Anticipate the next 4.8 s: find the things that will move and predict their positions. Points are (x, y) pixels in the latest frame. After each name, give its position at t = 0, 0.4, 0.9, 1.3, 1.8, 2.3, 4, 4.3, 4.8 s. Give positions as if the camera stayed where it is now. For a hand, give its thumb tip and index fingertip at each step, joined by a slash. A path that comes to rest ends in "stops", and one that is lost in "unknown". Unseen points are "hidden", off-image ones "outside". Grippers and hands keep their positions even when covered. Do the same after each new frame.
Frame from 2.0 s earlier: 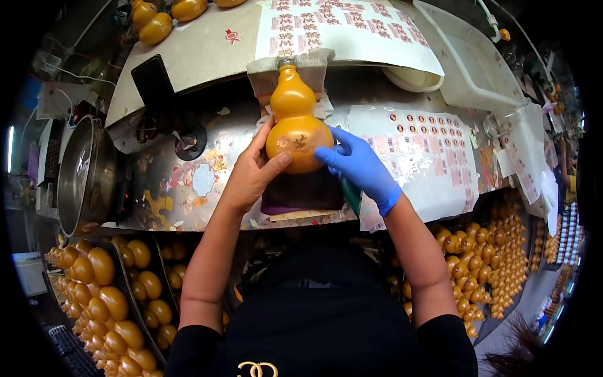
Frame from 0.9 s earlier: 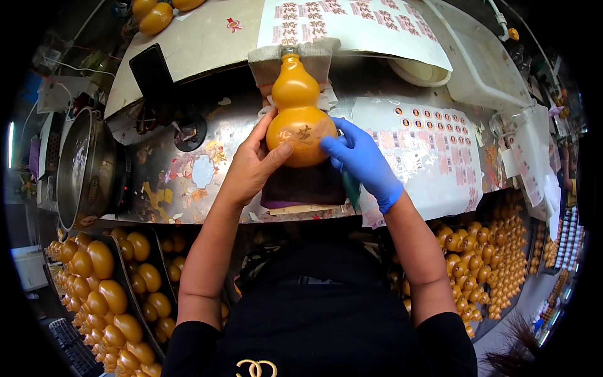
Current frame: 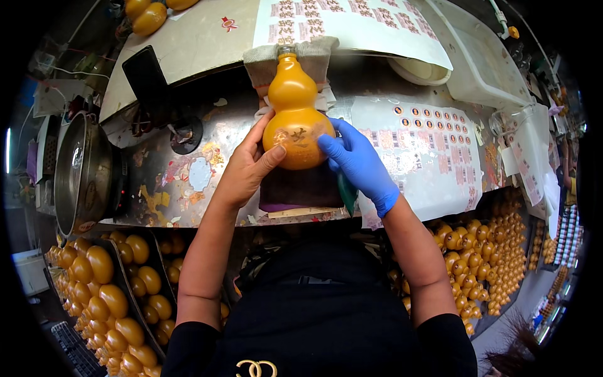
green squeegee card: (347, 192) (360, 168) (326, 156) (339, 160) (288, 169) (363, 175) (359, 177) (350, 165) (346, 181)
left hand: (286, 146)/(274, 114) (272, 135)/(269, 108) (283, 140)/(266, 106) (273, 134)/(269, 104) (267, 127)/(278, 110) (284, 133)/(272, 103) (269, 133)/(272, 115) (265, 132)/(273, 115) (272, 135)/(274, 116)
right hand: (318, 137)/(319, 124) (365, 126)/(343, 126) (321, 163)/(338, 143) (335, 158)/(346, 149) (296, 189)/(282, 172) (354, 125)/(346, 129) (325, 135)/(309, 118) (311, 119)/(304, 123) (315, 130)/(307, 119)

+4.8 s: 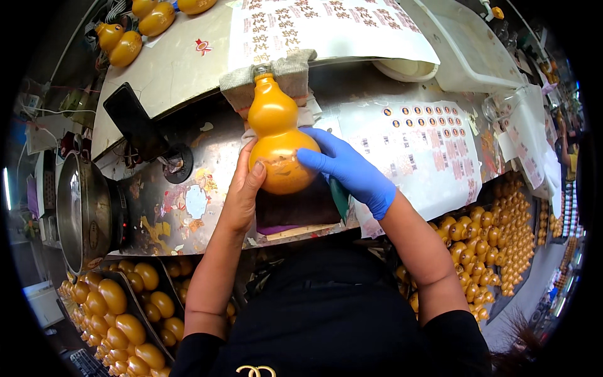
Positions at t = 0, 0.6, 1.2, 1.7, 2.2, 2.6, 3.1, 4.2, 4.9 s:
green squeegee card: (339, 197) (342, 186) (334, 199) (330, 198) (328, 200) (332, 194) (305, 163) (267, 187) (284, 130)
left hand: (259, 161)/(260, 137) (249, 154)/(261, 135) (257, 153)/(268, 137) (243, 150)/(261, 136) (250, 146)/(267, 135) (248, 144)/(267, 133) (261, 148)/(261, 127) (256, 145)/(273, 133) (265, 151)/(274, 133)
right hand: (301, 152)/(294, 136) (309, 130)/(294, 134) (303, 141)/(297, 137) (310, 136)/(300, 131) (307, 137)/(300, 133) (321, 127)/(304, 132) (302, 161)/(310, 135) (273, 210)/(255, 187) (287, 133)/(271, 109)

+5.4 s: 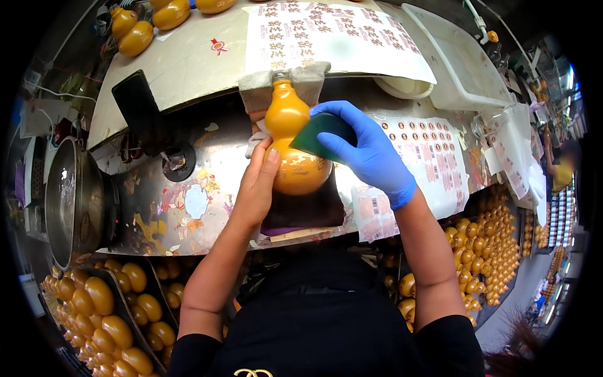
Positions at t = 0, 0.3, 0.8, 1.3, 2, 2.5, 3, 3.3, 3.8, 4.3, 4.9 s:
green squeegee card: (320, 136) (322, 143) (330, 153) (305, 187) (281, 216) (382, 219) (444, 153) (449, 150) (450, 150) (452, 151) (350, 156)
left hand: (273, 149)/(279, 137) (271, 149)/(278, 137) (263, 155)/(270, 139) (256, 148)/(271, 135) (258, 146)/(272, 135) (213, 156)/(230, 137) (209, 164)/(225, 146) (201, 159)/(217, 144) (198, 152)/(217, 138) (217, 139)/(224, 125) (267, 115)/(273, 104)
right hand: (323, 139)/(318, 115) (325, 145)/(322, 121) (328, 154)/(346, 133) (311, 204)/(304, 203) (305, 221)/(293, 216) (390, 196)/(376, 195) (451, 131)/(448, 127) (448, 128)/(446, 124) (439, 127)/(441, 120) (453, 116)/(451, 112) (295, 124)/(277, 87)

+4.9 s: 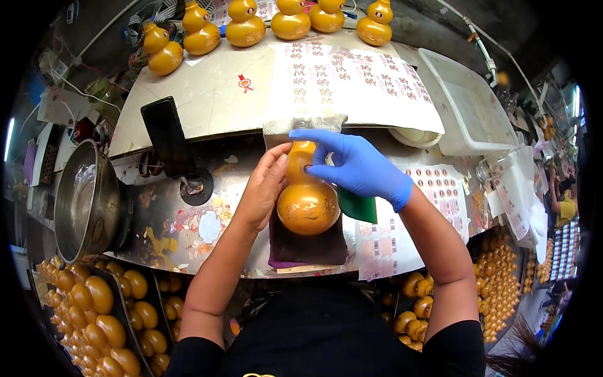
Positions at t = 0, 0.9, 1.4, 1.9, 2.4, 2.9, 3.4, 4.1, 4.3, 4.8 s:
green squeegee card: (357, 205) (348, 207) (347, 207) (349, 207) (349, 208) (342, 212) (348, 214) (350, 204) (344, 210) (349, 184)
left hand: (286, 159)/(292, 147) (297, 160)/(293, 145) (298, 161)/(293, 145) (298, 160)/(294, 147) (295, 162)/(294, 148) (294, 152)/(297, 151) (300, 163)/(296, 149) (295, 149)/(298, 149) (298, 151)/(300, 152) (294, 158)/(298, 148)
right hand: (311, 171)/(297, 135) (313, 158)/(317, 161) (310, 161)/(315, 163) (310, 161)/(315, 163) (314, 157)/(313, 165) (309, 154)/(313, 168) (308, 165)/(315, 165) (311, 156)/(314, 168) (309, 155)/(313, 170) (361, 143)/(336, 159)

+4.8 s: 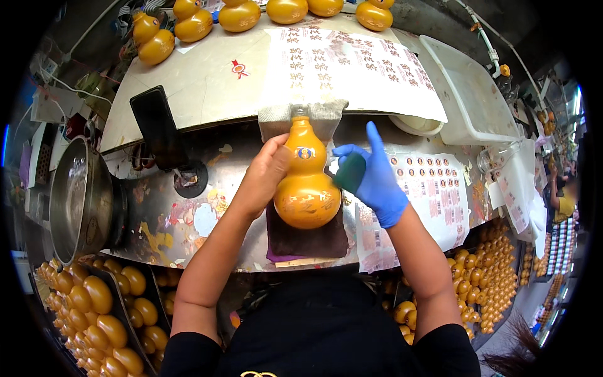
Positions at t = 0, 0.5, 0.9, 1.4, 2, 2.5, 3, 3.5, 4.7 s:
green squeegee card: (350, 174) (311, 137) (301, 186) (310, 174) (327, 153) (330, 152) (330, 147) (325, 133) (311, 169)
left hand: (292, 147)/(296, 136) (302, 167)/(299, 136) (290, 144)/(300, 136) (290, 147)/(299, 137) (290, 146)/(298, 136) (312, 160)/(297, 139) (297, 145)/(301, 139) (297, 150)/(302, 138) (291, 148)/(305, 138)
right hand: (363, 131)/(336, 148) (312, 142)/(312, 124) (317, 193)/(306, 188) (324, 182)/(320, 181) (330, 148)/(336, 133) (328, 149)/(335, 137) (329, 144)/(333, 126) (321, 137)/(325, 117) (331, 183)/(320, 179)

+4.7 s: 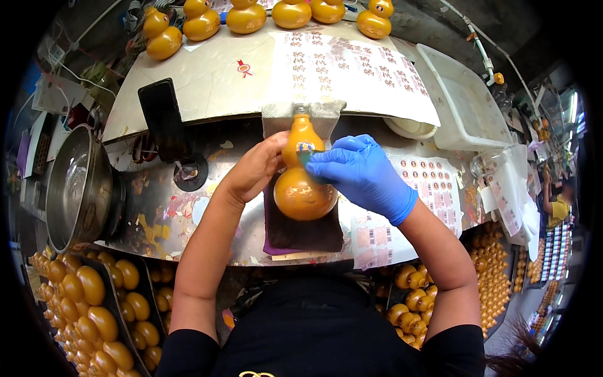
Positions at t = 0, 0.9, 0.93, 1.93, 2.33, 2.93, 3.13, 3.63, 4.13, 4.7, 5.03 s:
yellow gourd-shaped bottle with lettering: (304, 172) (304, 191) (306, 194) (130, 57) (132, 51) stops
green squeegee card: (311, 162) (356, 128) (378, 142) (396, 188) (386, 176) (390, 199) (394, 205) (394, 218) (377, 214) (378, 213) (387, 223)
small round portrait decal: (305, 147) (302, 178) (308, 187) hidden hidden hidden hidden hidden hidden hidden hidden
plain yellow gourd-shaped bottle: (97, 326) (97, 326) (97, 326) (97, 326) (97, 326) (96, 332) (88, 334) (54, 193) (68, 189) (60, 203) (44, 209)
left hand: (293, 143)/(306, 135) (297, 133)/(303, 142) (301, 141)/(304, 148) (121, 24)/(118, 36) (74, 158)/(61, 132) (78, 326)/(77, 329) (67, 333)/(70, 334) (48, 187)/(45, 186) (67, 186)/(65, 182) (56, 184)/(53, 184) unknown
right hand: (330, 176)/(320, 172) (359, 129)/(360, 115) (372, 137)/(374, 124) (405, 183)/(404, 173) (389, 180)/(395, 162) (404, 192)/(397, 179) (408, 198)/(401, 186) (404, 212)/(403, 200) (388, 208)/(386, 197) (391, 206)/(388, 193) (395, 200)/(387, 214)

